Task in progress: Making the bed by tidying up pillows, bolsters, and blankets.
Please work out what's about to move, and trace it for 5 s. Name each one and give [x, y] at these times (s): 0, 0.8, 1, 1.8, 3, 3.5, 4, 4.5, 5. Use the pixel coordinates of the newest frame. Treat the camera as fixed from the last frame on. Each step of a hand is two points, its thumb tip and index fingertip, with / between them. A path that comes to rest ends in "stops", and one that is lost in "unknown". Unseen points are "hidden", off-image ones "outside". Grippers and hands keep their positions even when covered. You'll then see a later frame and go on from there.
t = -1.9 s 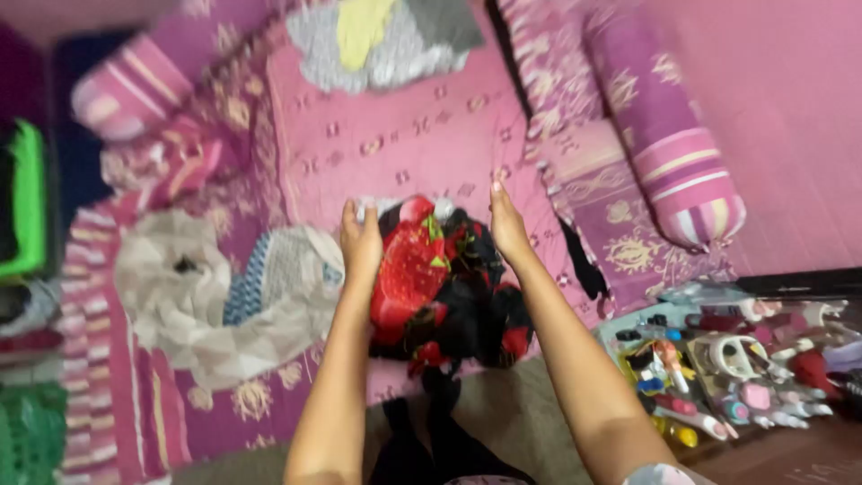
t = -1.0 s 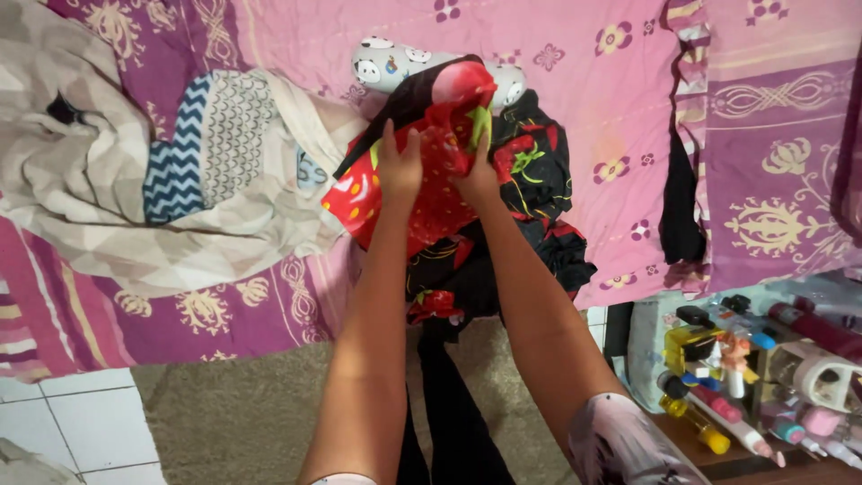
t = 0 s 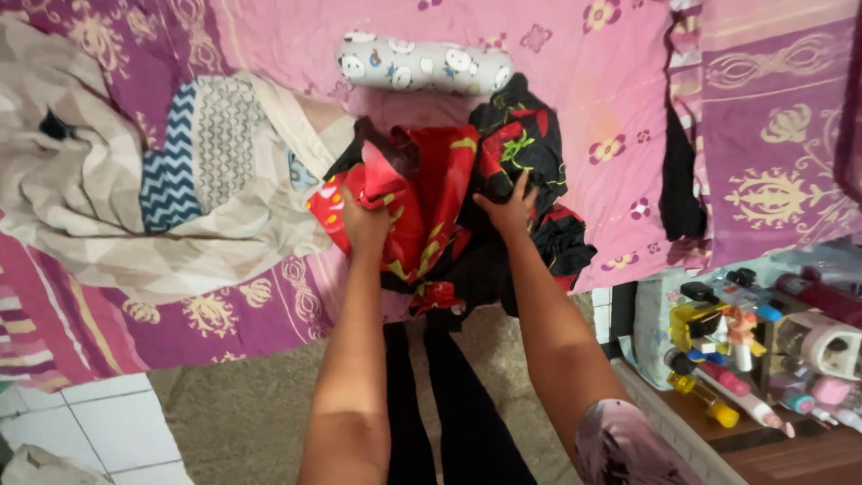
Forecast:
red and black strawberry-print sheet: [451, 195] [448, 186] [450, 186] [455, 198] [423, 189] [395, 233] [409, 365] [413, 464] outside
left hand: [382, 195]/[360, 180] [369, 183]/[370, 175] [396, 178]/[397, 175] [432, 219]/[397, 189] [379, 225]/[378, 210] [352, 271]/[344, 249] [365, 364]/[346, 336] [373, 448]/[338, 419] outside/[437, 470]
right hand: [479, 199]/[533, 172] [400, 225]/[406, 211] [375, 238]/[381, 219] [495, 213]/[518, 207] [445, 206]/[452, 206] [408, 258]/[416, 219] [392, 449]/[418, 345] outside/[425, 442] outside

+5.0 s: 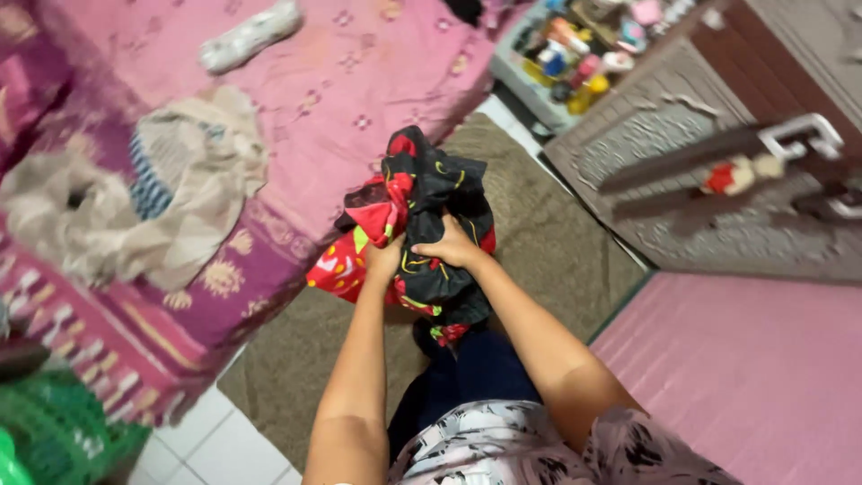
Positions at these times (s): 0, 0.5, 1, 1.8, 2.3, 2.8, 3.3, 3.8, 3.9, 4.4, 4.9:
red and black strawberry-print sheet: [415, 232] [512, 256] [574, 269] [570, 277] [562, 272] [540, 251] [546, 251] [530, 253] stops
left hand: [403, 233]/[391, 228] [535, 244]/[522, 220] [595, 260]/[574, 235] [566, 274]/[566, 252] [553, 271]/[541, 249] [560, 249]/[549, 225] [524, 256]/[513, 231] [476, 250]/[461, 223] [473, 251]/[455, 223] [419, 249]/[391, 227] [302, 218]/[272, 202]
right hand: [414, 251]/[438, 195] [557, 266]/[586, 252] [617, 284]/[653, 282] [593, 301]/[620, 304] [548, 291]/[581, 279] [536, 262]/[528, 256] [508, 285]/[521, 286] [507, 286]/[520, 288] [505, 289]/[520, 290] [495, 277]/[507, 278] [425, 216]/[441, 213]

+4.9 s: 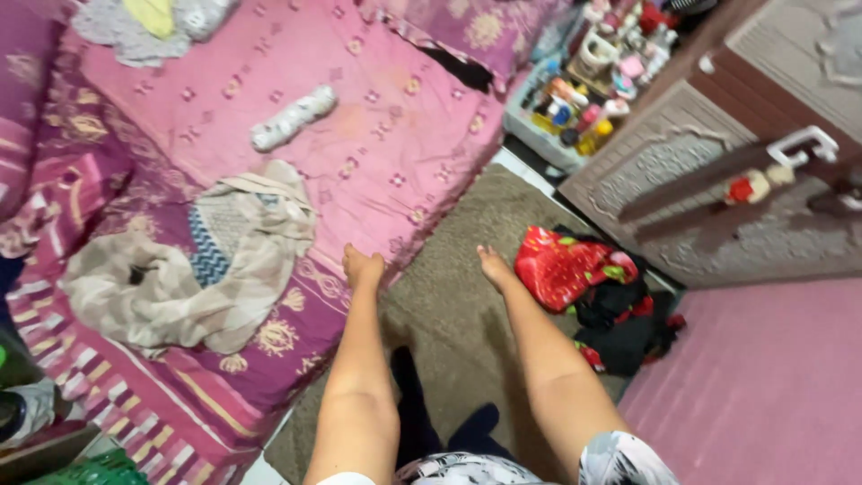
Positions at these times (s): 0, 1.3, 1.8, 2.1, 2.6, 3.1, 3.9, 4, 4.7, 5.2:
large purple floral bolster: hidden outside outside outside outside outside outside outside [364, 4] [299, 49]
left hand: [376, 256]/[346, 245] [357, 90]/[327, 92] [363, 13]/[337, 18] outside outside outside outside/[393, 24] outside/[390, 19] [356, 63]/[385, 64] [276, 131]/[283, 133]
right hand: [479, 247]/[489, 245] [455, 67]/[459, 71] outside/[458, 6] outside outside outside outside outside/[430, 7] [378, 13]/[390, 21] [354, 50]/[378, 53]

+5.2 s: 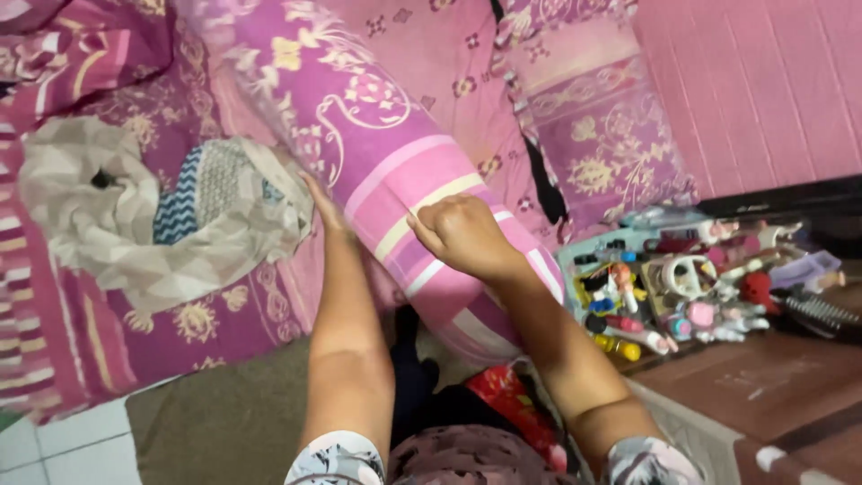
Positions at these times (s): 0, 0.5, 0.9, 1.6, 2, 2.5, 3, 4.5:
large purple floral bolster: [364, 148] [241, 215] [164, 264] [200, 346] [241, 345] [374, 480] outside outside
left hand: [301, 178]/[316, 167] [251, 281]/[274, 244] [156, 338]/[198, 303] [152, 385]/[206, 352] [233, 432]/[282, 416] outside outside [213, 403]/[217, 377]
right hand: [411, 219]/[438, 233] [301, 203]/[350, 177] [250, 298]/[257, 274] [249, 484]/[275, 401] outside/[341, 462] outside outside outside/[315, 460]

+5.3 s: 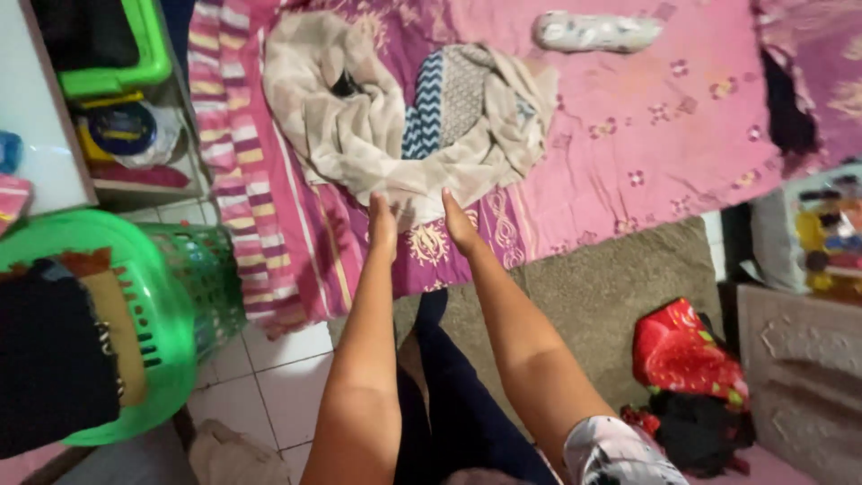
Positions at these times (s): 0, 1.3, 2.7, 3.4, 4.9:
beige patterned blanket: [404, 121] [414, 124] [517, 434] outside [442, 461]
left hand: [379, 198]/[374, 194] [468, 189]/[408, 123] outside/[559, 466] outside [448, 326]/[430, 298]
right hand: [447, 190]/[443, 189] [477, 172]/[513, 110] outside outside [519, 423]/[513, 401]

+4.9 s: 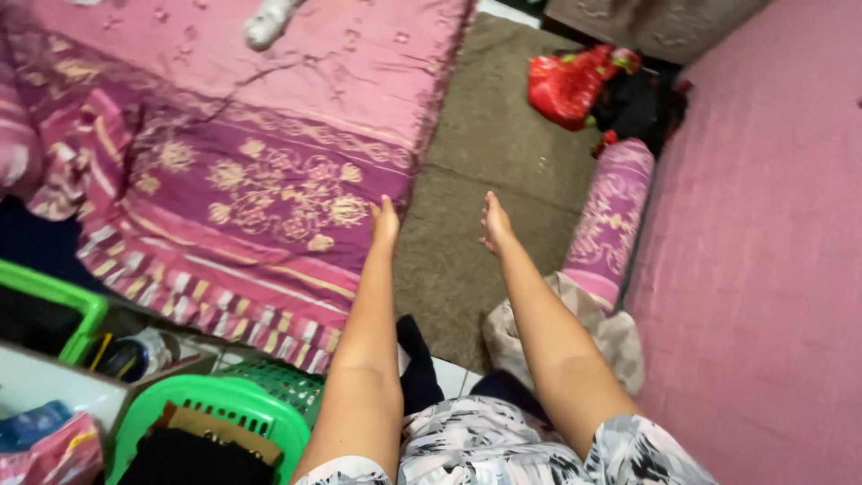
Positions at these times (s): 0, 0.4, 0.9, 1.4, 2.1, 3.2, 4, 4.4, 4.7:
small gray panda-print bolster: [272, 20] [272, 20] [272, 20] [272, 20] [272, 20] [272, 20] [272, 20] [306, 32] [299, 22]
left hand: [387, 197]/[369, 203] [307, 172]/[296, 184] [254, 102]/[250, 124] [166, 39]/[168, 65] outside outside outside outside outside
right hand: [490, 194]/[487, 197] [407, 133]/[413, 142] [342, 44]/[349, 60] outside/[267, 4] outside outside [286, 7]/[296, 39] [284, 38]/[310, 52] [280, 27]/[296, 41]

